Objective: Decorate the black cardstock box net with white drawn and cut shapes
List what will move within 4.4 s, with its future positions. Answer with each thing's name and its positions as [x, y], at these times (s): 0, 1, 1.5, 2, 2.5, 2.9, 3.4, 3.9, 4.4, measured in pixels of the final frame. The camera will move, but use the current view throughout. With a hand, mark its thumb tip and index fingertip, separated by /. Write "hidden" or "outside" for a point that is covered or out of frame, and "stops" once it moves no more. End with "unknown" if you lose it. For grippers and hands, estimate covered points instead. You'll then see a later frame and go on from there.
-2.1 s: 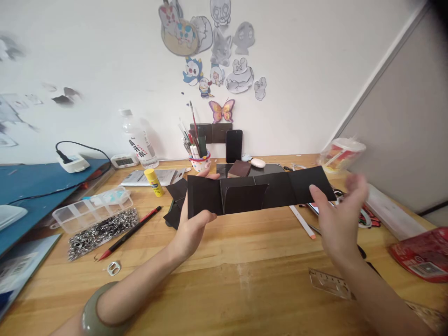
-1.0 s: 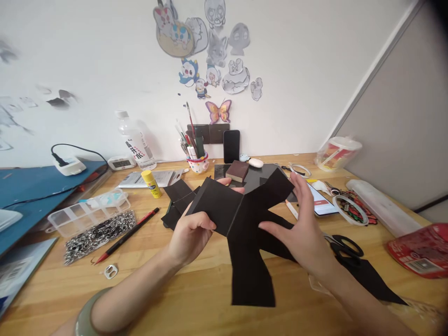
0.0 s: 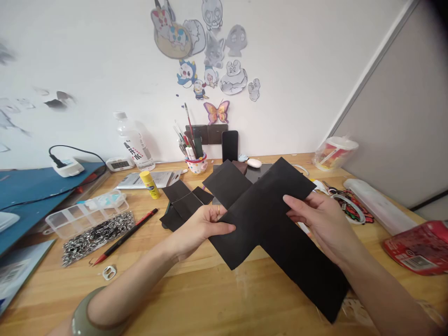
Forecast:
large black cardstock box net: [266, 219] [228, 244] [243, 263] [246, 268] [259, 261] [260, 259] [256, 256] [259, 256] [257, 251]
thin purple pen: [206, 183] [206, 183] [206, 183] [206, 183] [206, 183] [206, 183] [226, 180] [254, 176] [265, 210]
left hand: [239, 229]/[240, 226] [221, 219]/[231, 221] [224, 238]/[235, 243] unknown
right hand: [284, 196]/[281, 197] [271, 202]/[267, 198] [268, 212]/[262, 206] [271, 300]/[241, 245] [256, 245]/[250, 233] [218, 192]/[218, 187] [204, 187]/[202, 180] [246, 174]/[244, 176] [241, 208]/[251, 220]

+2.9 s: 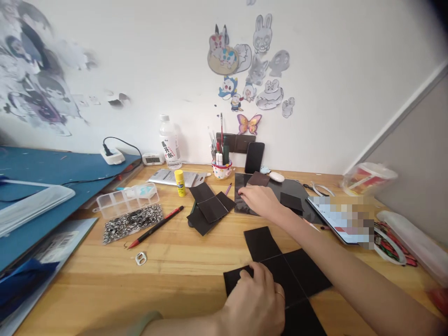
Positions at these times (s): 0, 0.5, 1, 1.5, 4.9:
large black cardstock box net: [286, 278] [279, 275] [285, 275] [281, 269] hidden
thin purple pen: [228, 189] [251, 190] [283, 191] [296, 228] [297, 225]
left hand: [280, 299]/[269, 282] [276, 293]/[269, 283] [285, 299]/[272, 277] [296, 308]/[285, 289] unknown
right hand: [243, 200]/[242, 195] [228, 193]/[226, 186] [276, 188]/[273, 189] [270, 222]/[279, 236] [319, 232]/[321, 228]

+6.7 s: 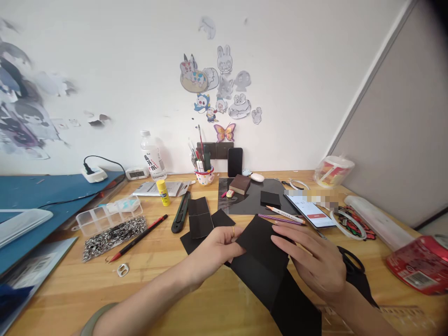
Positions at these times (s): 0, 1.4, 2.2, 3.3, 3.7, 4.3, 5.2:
large black cardstock box net: [262, 261] [268, 264] [273, 255] [267, 280] [266, 281] [262, 280] [266, 265]
left hand: [257, 250]/[266, 246] [244, 292]/[241, 299] [249, 273]/[243, 274] unknown
right hand: [293, 245]/[270, 239] [294, 253]/[275, 228] [309, 261]/[286, 231] outside/[257, 246] [280, 335]/[252, 243] [268, 313]/[248, 260] [266, 292]/[256, 242]

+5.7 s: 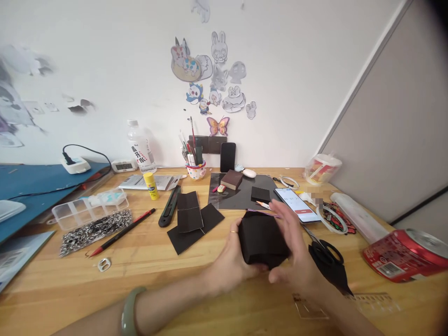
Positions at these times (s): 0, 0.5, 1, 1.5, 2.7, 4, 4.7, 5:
large black cardstock box net: [262, 240] [258, 230] [258, 235] [257, 236] [256, 239] [258, 235] [262, 241] [261, 240]
left hand: [271, 268]/[248, 218] [266, 266]/[247, 211] [263, 277]/[250, 214] [261, 273]/[240, 200] [263, 279]/[256, 219] [266, 267]/[255, 216] [262, 256]/[254, 219] [261, 256]/[254, 218]
right hand: [272, 279]/[275, 204] [261, 242]/[266, 204] [271, 262]/[265, 205] [264, 266]/[256, 212] [256, 251]/[255, 254] [254, 254]/[253, 251] [292, 226]/[286, 217] [270, 263]/[263, 223]

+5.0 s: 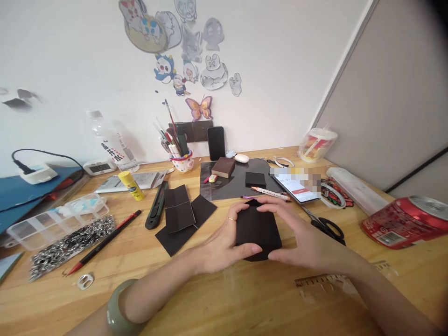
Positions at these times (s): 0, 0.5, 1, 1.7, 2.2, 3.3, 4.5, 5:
large black cardstock box net: [258, 231] [257, 232] [256, 233] [256, 233] [255, 230] hidden [275, 225] [272, 225]
left hand: [260, 248]/[249, 207] [259, 247]/[249, 207] [258, 247]/[242, 198] [261, 255]/[248, 207] [261, 261]/[247, 205] [231, 231]/[209, 188] [297, 293]/[233, 173] [279, 260]/[233, 180]
right hand: [270, 253]/[259, 212] [269, 221]/[256, 202] [265, 227]/[253, 204] [265, 263]/[253, 203] [265, 247]/[257, 204] unknown

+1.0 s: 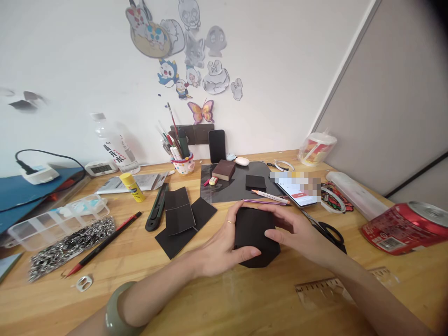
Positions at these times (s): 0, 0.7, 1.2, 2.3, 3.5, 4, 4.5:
large black cardstock box net: [256, 236] [255, 236] [255, 233] hidden [275, 229] [272, 229] [271, 230]
left hand: [258, 251]/[242, 201] [261, 259]/[248, 210] [260, 265]/[247, 209] [232, 234]/[210, 191] [296, 297]/[234, 177] [278, 264]/[234, 184] [290, 276]/[246, 191]
right hand: [265, 231]/[253, 208] [265, 267]/[253, 206] [265, 251]/[257, 208] unknown

